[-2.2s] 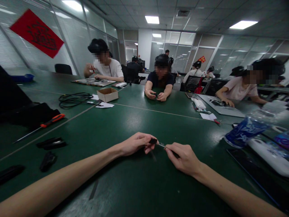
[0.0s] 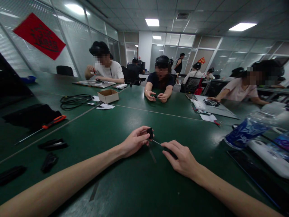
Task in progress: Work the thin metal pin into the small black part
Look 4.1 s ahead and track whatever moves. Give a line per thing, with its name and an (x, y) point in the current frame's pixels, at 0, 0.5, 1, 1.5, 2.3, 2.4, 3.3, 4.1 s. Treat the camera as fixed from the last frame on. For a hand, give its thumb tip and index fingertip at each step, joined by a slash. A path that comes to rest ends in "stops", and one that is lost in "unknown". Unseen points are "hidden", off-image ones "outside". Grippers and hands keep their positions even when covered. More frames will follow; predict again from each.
left hand: (150, 135)/(153, 130) (151, 135)/(153, 131) (152, 135)/(153, 132) (152, 136)/(151, 134) stops

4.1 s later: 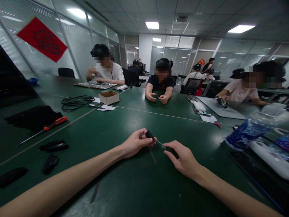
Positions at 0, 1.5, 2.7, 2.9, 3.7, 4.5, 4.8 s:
small black plastic part: (150, 136) (152, 135) (153, 139) (153, 138) (153, 140) (150, 142) (149, 145)
left hand: (153, 140)/(151, 137) (148, 130)/(155, 133) (152, 139)/(155, 134) (153, 138)/(155, 132) (154, 140)/(156, 133) (153, 142)/(156, 139) (152, 144)/(155, 143)

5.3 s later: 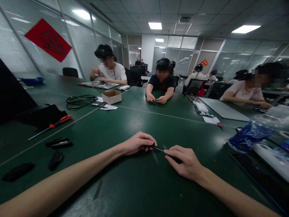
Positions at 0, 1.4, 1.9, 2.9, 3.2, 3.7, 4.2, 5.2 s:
thin metal pin tool with black handle: (168, 154) (170, 149) (169, 150) (164, 163) (170, 151) stops
left hand: (155, 143)/(157, 146) (156, 140)/(157, 139) (156, 142)/(156, 142) (157, 142)/(157, 144) (154, 136)/(154, 138) (154, 141)/(154, 137) stops
right hand: (170, 158)/(164, 152) (170, 153)/(166, 146) (171, 155)/(165, 148) (169, 169)/(163, 163) (170, 155)/(167, 149) stops

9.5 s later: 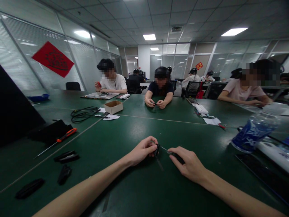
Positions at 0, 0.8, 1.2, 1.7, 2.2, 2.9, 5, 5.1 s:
small black plastic part: (156, 150) (155, 152) (154, 150) (155, 149) (156, 151) (152, 156) hidden (155, 149)
thin metal pin tool with black handle: (172, 154) (173, 156) (170, 160) (172, 154) (172, 155) (171, 162) (172, 182) (171, 143)
left hand: (158, 146)/(158, 145) (158, 147)/(160, 147) (158, 144)/(160, 147) (157, 143)/(160, 145) (158, 145)/(160, 147) (159, 149)/(160, 154) unknown
right hand: (173, 158)/(169, 152) (174, 160)/(169, 154) (173, 165)/(166, 159) (174, 158)/(169, 152) (174, 160)/(169, 153) (174, 169)/(167, 163) (182, 197)/(170, 178) (172, 150)/(167, 143)

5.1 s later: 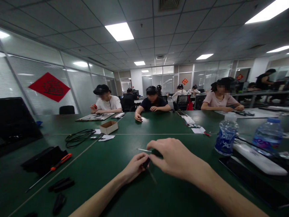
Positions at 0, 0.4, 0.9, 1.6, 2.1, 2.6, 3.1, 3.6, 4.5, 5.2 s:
small black plastic part: (146, 162) (145, 159) (146, 160) (146, 161) (146, 164) (145, 164) (146, 163) (146, 166) stops
thin metal pin tool with black handle: (151, 152) (162, 161) (160, 162) (160, 163) (161, 166) (160, 168) (161, 164) (161, 167) stops
left hand: (148, 156)/(150, 159) (145, 153)/(147, 155) (146, 153)/(148, 156) (147, 156)/(148, 156) (148, 159)/(150, 160) (147, 159)/(149, 161) (147, 157)/(149, 158) (149, 160)/(149, 161) stops
right hand: (152, 156)/(149, 152) (163, 166)/(160, 161) (162, 166)/(158, 161) (161, 166)/(158, 161) (162, 169)/(158, 165) (162, 173)/(157, 167) (162, 168)/(158, 163) (162, 171)/(158, 166) stops

